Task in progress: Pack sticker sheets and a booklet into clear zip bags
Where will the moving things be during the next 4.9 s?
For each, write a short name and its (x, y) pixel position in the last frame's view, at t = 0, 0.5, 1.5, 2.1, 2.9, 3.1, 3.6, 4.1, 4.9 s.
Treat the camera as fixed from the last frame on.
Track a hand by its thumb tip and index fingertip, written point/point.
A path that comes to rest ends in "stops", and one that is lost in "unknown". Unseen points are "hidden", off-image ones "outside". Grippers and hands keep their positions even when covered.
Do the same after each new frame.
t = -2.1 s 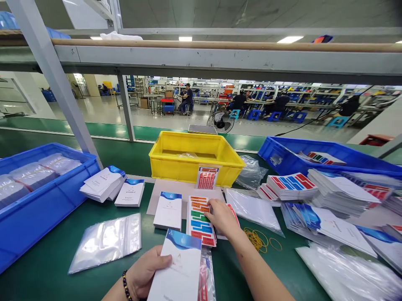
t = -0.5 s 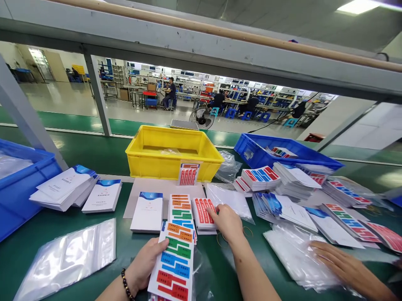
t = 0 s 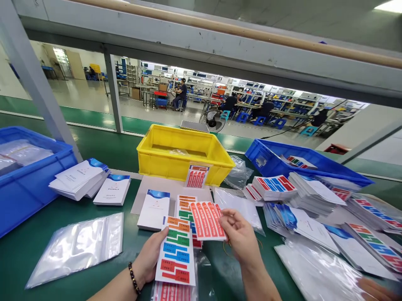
white and blue booklet: (179, 257) (192, 250) (205, 237) hidden hidden hidden hidden hidden hidden
multicolor sticker sheet: (177, 251) (182, 242) (196, 228) hidden hidden hidden hidden hidden hidden
red sticker sheet: (208, 221) (177, 249) (191, 235) (172, 291) (178, 285) (175, 286) (173, 293) stops
clear zip bag: (200, 276) (175, 288) (176, 286) (173, 285) (179, 279) (177, 279) (175, 285) (174, 282) (174, 289)
left hand: (173, 227)/(181, 236) (177, 236)/(183, 237) (178, 252)/(180, 260) (179, 248)/(180, 254) (178, 241)/(171, 244) (176, 238)/(169, 245) (181, 249)/(176, 255) (167, 233)/(170, 234) (114, 231)/(112, 242)
right hand: (217, 216)/(217, 215) (193, 232)/(192, 226) (202, 224)/(201, 217) (182, 262)/(180, 267) (189, 243)/(191, 250) (189, 248)/(191, 249) (182, 251)/(184, 259) (181, 262)/(174, 249) outside/(154, 262)

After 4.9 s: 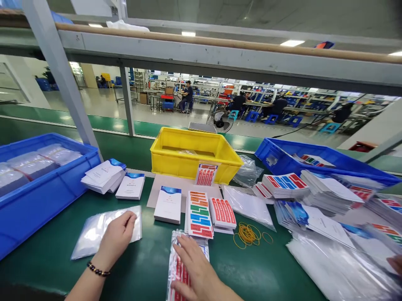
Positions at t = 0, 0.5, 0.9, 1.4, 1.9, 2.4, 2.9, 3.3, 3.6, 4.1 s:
white and blue booklet: (168, 203) (168, 203) (168, 203) (168, 203) (168, 203) (168, 203) (168, 203) (169, 207) (167, 236) (205, 255)
clear zip bag: (106, 232) (106, 233) (107, 232) (166, 238) (167, 238) (172, 242) (163, 258) (167, 260) (183, 265) (183, 233)
left hand: (137, 217)/(136, 226) (125, 227)/(121, 234) (125, 228)/(122, 238) (184, 225)/(181, 239) (187, 233)/(179, 245) (179, 224)/(175, 235) (167, 244)/(163, 253) (160, 221)/(169, 243) (165, 232)/(172, 237) (203, 256)/(211, 256)
right hand: (176, 287)/(171, 247) (184, 238)/(178, 240) (184, 241)/(178, 247) (186, 241)/(178, 222) (189, 235)/(188, 247) (188, 240)/(180, 238) (182, 233)/(176, 231) (176, 223)/(173, 227) (196, 214)/(192, 211) (206, 203)/(206, 202)

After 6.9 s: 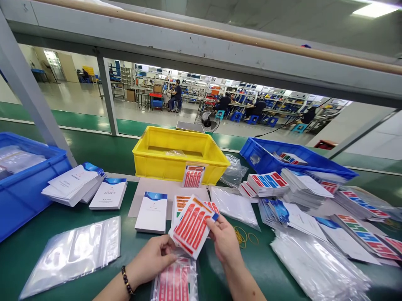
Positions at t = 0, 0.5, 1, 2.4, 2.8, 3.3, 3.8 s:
white and blue booklet: (207, 224) (204, 236) (200, 238) hidden hidden hidden hidden
multicolor sticker sheet: (195, 219) (192, 227) (188, 233) hidden hidden hidden hidden
red sticker sheet: (192, 226) (188, 236) (185, 242) (173, 281) (172, 289) (167, 284) (167, 284)
clear zip bag: (174, 276) (173, 280) (175, 283) (173, 277) (173, 283) (166, 280) (174, 277)
left hand: (180, 258)/(181, 255) (179, 251)/(176, 260) (179, 247)/(178, 256) (173, 238)/(168, 245) (177, 250)/(173, 256) (140, 237)/(143, 233) (89, 248)/(80, 261)
right hand: (204, 220)/(203, 215) (200, 223)/(198, 217) (195, 228)/(194, 215) (184, 243)/(188, 250) (180, 251)/(181, 259) (169, 278)/(163, 257) outside/(152, 272)

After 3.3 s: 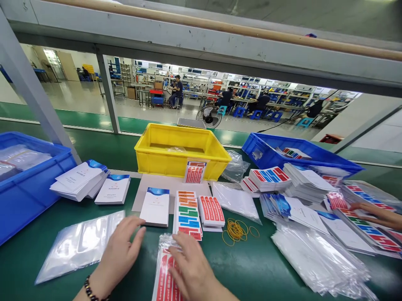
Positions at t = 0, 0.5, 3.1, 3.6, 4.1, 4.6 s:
clear zip bag: (170, 269) (177, 266) (177, 266) (177, 266) (177, 266) hidden
white and blue booklet: (155, 206) (155, 206) (155, 206) (155, 206) (158, 207) (171, 245)
clear zip bag: (82, 245) (84, 243) hidden (173, 250) (158, 266) (186, 258)
left hand: (144, 229)/(147, 225) (96, 240)/(89, 251) unknown
right hand: (172, 267)/(167, 248) outside/(156, 262) unknown

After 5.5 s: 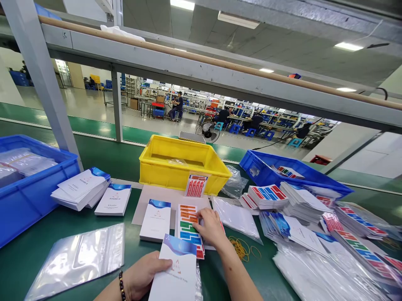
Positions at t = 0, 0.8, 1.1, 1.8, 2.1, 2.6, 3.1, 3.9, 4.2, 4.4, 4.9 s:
white and blue booklet: (175, 270) (175, 272) (162, 269) (159, 266) (157, 267) hidden hidden hidden hidden hidden hidden
multicolor sticker sheet: (190, 227) (199, 217) (184, 266) (176, 272) (174, 264) (174, 253) (195, 222) hidden hidden hidden hidden
red sticker sheet: (213, 226) (213, 226) (213, 226) (212, 225) (215, 219) (175, 259) (194, 226) (174, 299) (178, 298) stops
clear zip bag: (199, 284) (197, 284) (198, 284) (200, 282) (197, 283) (182, 297) (179, 286) (174, 292) (178, 291) stops
left hand: (175, 263)/(184, 266) (176, 260)/(183, 266) (173, 243)/(185, 256) (178, 248)/(179, 255) (174, 242)/(178, 250) (176, 248)/(180, 248) (174, 276)/(177, 285) (175, 254)/(175, 264) (179, 259)/(175, 255) (177, 255)/(170, 262) (174, 252)/(169, 260)
right hand: (197, 223)/(196, 219) (214, 210)/(207, 212) (193, 233)/(194, 241) (218, 221)/(222, 228) (224, 216)/(224, 218) (187, 244)/(184, 234) (208, 223)/(206, 220) (182, 265)/(182, 276) (185, 263)/(178, 255) (184, 264)/(181, 258) (188, 265)/(187, 262)

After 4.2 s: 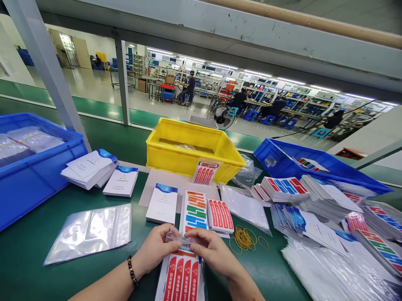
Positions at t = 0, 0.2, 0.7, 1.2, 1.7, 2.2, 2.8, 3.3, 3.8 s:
red sticker sheet: (182, 278) (182, 279) (183, 278) (184, 278) (182, 283) (181, 286) (176, 293) outside outside
clear zip bag: (182, 272) (182, 272) (183, 272) (184, 272) (182, 276) (181, 278) (177, 280) (179, 300) outside
stack of filled zip bags: (179, 283) (179, 283) (179, 283) (179, 283) (179, 283) (179, 283) (179, 283) outside outside
left hand: (184, 243)/(180, 238) (182, 239)/(175, 245) (179, 236)/(174, 242) (177, 238)/(173, 244) (183, 246)/(179, 251) (181, 250)/(179, 255) (168, 283)/(169, 292) unknown
right hand: (189, 246)/(183, 238) (189, 247)/(186, 241) (192, 248)/(192, 246) (194, 245)/(194, 245) (186, 245)/(188, 253) (184, 248)/(185, 256) (178, 258)/(174, 247) (172, 290)/(173, 262) outside/(215, 274)

